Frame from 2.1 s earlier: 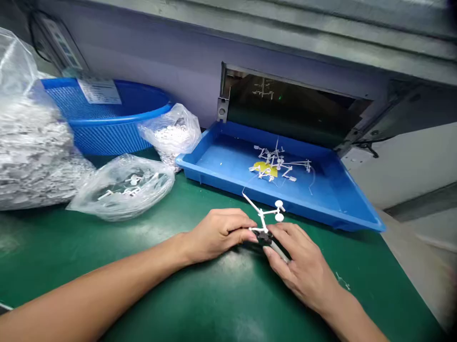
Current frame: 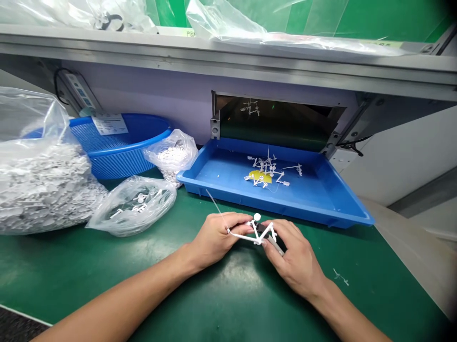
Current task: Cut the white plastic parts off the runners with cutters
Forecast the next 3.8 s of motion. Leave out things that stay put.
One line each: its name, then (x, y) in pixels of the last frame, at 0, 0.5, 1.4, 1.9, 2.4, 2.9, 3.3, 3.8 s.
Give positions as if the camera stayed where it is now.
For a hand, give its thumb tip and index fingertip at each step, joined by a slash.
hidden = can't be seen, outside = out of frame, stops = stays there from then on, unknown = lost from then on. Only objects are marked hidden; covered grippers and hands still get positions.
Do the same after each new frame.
side cutters: (271, 242) (269, 240) (276, 229) (277, 228) (278, 225) (284, 226) (263, 243) (263, 245)
white plastic runner: (257, 237) (264, 243) (213, 308) (213, 308) (247, 282) (244, 221) (235, 216) (241, 219)
small white plastic disc: (257, 217) (254, 224) (202, 272) (202, 272) (219, 251) (233, 233) (239, 230) (241, 236)
left hand: (253, 229)/(258, 222) (252, 233)/(255, 227) (153, 217)/(149, 223) (210, 282)/(227, 274) (221, 265)/(240, 269) (239, 236)/(240, 231) (242, 231)/(241, 228) (243, 236)/(240, 234)
right hand: (267, 241)/(263, 230) (269, 243)/(262, 238) (278, 237)/(275, 226) (279, 236)/(276, 227) (280, 235)/(277, 225) (282, 233)/(278, 223) (266, 249)/(262, 234) (266, 252)/(260, 239)

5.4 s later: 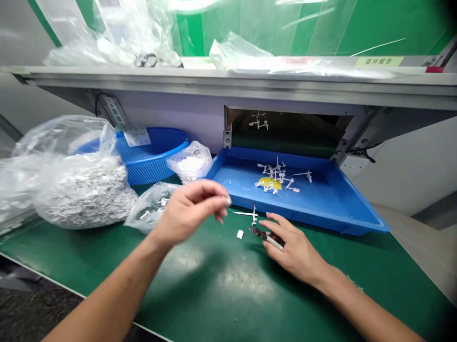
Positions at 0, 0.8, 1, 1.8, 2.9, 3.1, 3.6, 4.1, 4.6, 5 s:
side cutters: (266, 237) (397, 204) (376, 212) (300, 242) (298, 248) (300, 244) (299, 244) (299, 245) (306, 247) (310, 235)
white plastic runner: (253, 216) (419, 184) hidden hidden hidden hidden hidden hidden hidden hidden
white plastic runner: (258, 123) (258, 123) (258, 123) (279, 213) (288, 220) (287, 217) (287, 219) (287, 219) (279, 226) (279, 219)
small white rectangular plastic part: hidden hidden hidden (269, 231) (280, 238) (280, 234) (281, 235) (281, 236) hidden hidden
small white plastic disc: hidden hidden hidden (290, 201) (302, 209) (302, 205) (301, 207) (302, 208) hidden hidden
left hand: (230, 199)/(227, 198) (238, 153)/(236, 156) (247, 131)/(247, 130) (277, 230)/(282, 228) (285, 239)/(291, 236) (284, 237)/(290, 234) (285, 237)/(291, 235) (284, 237)/(291, 234) (277, 256)/(278, 255) (279, 220)/(270, 225)
right hand: (270, 243)/(262, 225) (387, 210)/(388, 196) unknown

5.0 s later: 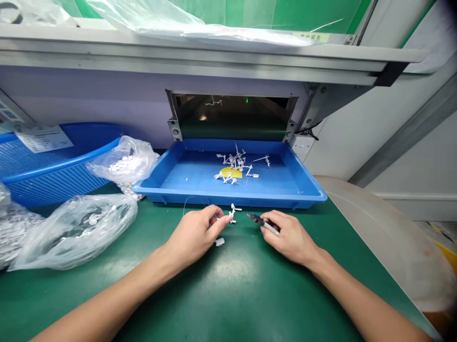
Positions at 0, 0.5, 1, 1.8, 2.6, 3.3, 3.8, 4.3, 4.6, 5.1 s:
side cutters: (264, 223) (269, 205) (270, 220) (257, 232) (263, 227) (268, 226) (287, 208) (262, 226) (260, 232) (261, 232)
white plastic runner: (232, 215) (251, 224) (251, 219) (235, 206) (251, 221) (255, 227) (258, 232) (249, 244) stops
left hand: (228, 217)/(223, 223) (244, 237)/(250, 233) (254, 240)/(255, 242) (239, 230)/(243, 223) (242, 229)/(246, 223) (125, 151)/(131, 155) (250, 235)/(254, 235) (236, 230)/(244, 224) stops
right hand: (267, 229)/(261, 225) (263, 214)/(258, 213) (259, 229)/(260, 221) (262, 238)/(254, 226) (268, 233)/(262, 231) (267, 230)/(264, 223) (275, 229)/(272, 221) (267, 233)/(258, 221) (264, 239)/(254, 226) (264, 236)/(255, 232)

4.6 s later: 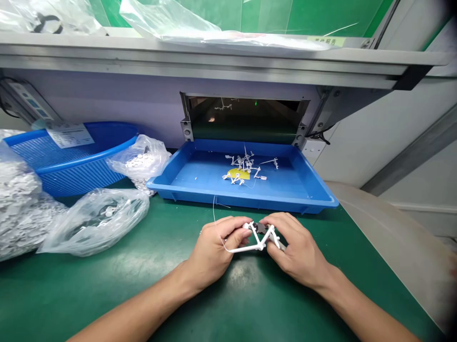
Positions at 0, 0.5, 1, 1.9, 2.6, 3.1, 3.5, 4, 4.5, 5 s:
side cutters: (268, 233) (269, 233) (294, 263) hidden (262, 239) (264, 241) (264, 241) (261, 241) (274, 229) (259, 236)
white plastic runner: (259, 244) (259, 242) (254, 270) hidden hidden hidden hidden hidden hidden hidden
white plastic runner: (235, 178) (235, 178) (235, 178) (235, 178) (246, 208) (250, 212) (250, 213) (249, 212) (254, 229) (254, 229)
small white notched plastic part: hidden hidden hidden hidden (239, 226) (243, 231) (243, 231) (243, 233) (209, 220) (197, 227)
small white plastic disc: (246, 226) (247, 226) (203, 196) hidden hidden hidden hidden hidden hidden hidden
small white plastic disc: hidden hidden hidden hidden (256, 192) (262, 199) (263, 201) (252, 194) (251, 203) (250, 212)
left hand: (247, 231)/(254, 227) (248, 229)/(254, 224) (194, 200)/(202, 191) (224, 177)/(226, 175) (244, 234)/(244, 233) (247, 239)/(249, 235) (246, 239)/(250, 234) (246, 240)/(249, 232) (215, 229)/(212, 229) (202, 208)/(195, 217)
right hand: (272, 240)/(263, 227) (272, 238)/(263, 233) (283, 272)/(268, 256) unknown

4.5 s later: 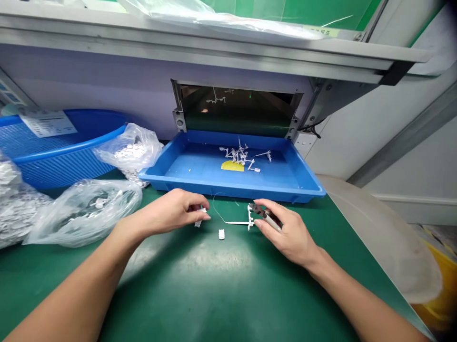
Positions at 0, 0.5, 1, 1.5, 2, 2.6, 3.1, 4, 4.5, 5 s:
side cutters: (266, 216) (252, 223) (277, 202) (265, 217) (258, 226) (264, 218) (264, 223) (275, 196) (281, 201) (269, 213)
white plastic runner: (249, 219) (249, 219) (253, 224) (243, 218) (247, 227) (258, 221) (257, 234) (264, 212) (260, 211) (247, 201)
small white notched plastic part: (204, 210) (190, 217) stops
small white plastic disc: (244, 192) (243, 200) (242, 209) (238, 201) (244, 208) (255, 204) hidden hidden (263, 222) (245, 215)
left hand: (209, 218)/(206, 217) (196, 198)/(189, 207) (225, 223)/(230, 210) (231, 213)/(238, 213) (237, 220)/(244, 219) (239, 218)/(245, 216) (97, 193)/(105, 190) (260, 229)/(255, 233) (267, 232)/(259, 223) (248, 221)/(246, 219)
right hand: (260, 223)/(255, 205) (251, 229)/(246, 216) (277, 210)/(263, 213) (261, 221)/(256, 211) (258, 230)/(249, 219) (259, 223)/(255, 226) (260, 230)/(257, 218) (265, 206)/(266, 203) (264, 211)/(269, 206) unknown

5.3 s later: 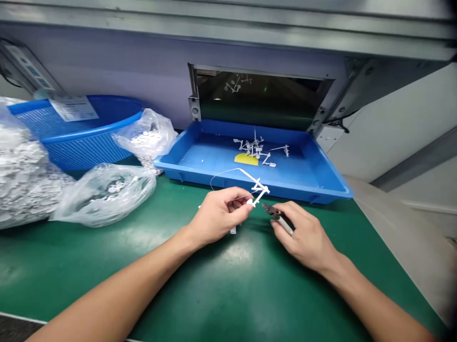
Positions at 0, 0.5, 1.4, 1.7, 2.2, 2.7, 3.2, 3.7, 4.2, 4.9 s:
side cutters: (278, 217) (278, 220) (303, 204) (294, 204) (239, 196) (418, 162) (342, 177) (276, 206) (268, 218) (266, 220)
white plastic runner: (257, 186) (257, 191) (245, 192) (241, 197) (236, 206) (368, 164) hidden hidden hidden hidden
white plastic runner: (248, 147) (248, 147) (248, 147) (248, 147) (248, 147) (248, 147) (251, 139) (254, 181) (248, 190) (252, 193)
small white plastic disc: (250, 202) (256, 209) (261, 211) (258, 210) hidden hidden hidden hidden hidden hidden
left hand: (253, 206)/(252, 204) (260, 213)/(257, 214) (263, 216)/(261, 217) (256, 208)/(253, 208) (122, 108)/(119, 102) (216, 137)/(218, 139) (244, 141)/(240, 143) (251, 200)/(252, 198) (248, 216)/(253, 208) (249, 218)/(256, 211)
right hand: (277, 222)/(272, 213) (277, 224)/(270, 214) (297, 210)/(292, 205) (290, 207)/(285, 197) (244, 202)/(237, 198) (410, 166)/(413, 160) (343, 182)/(340, 170) (281, 215)/(270, 205) (271, 223)/(261, 214) (271, 225)/(260, 215)

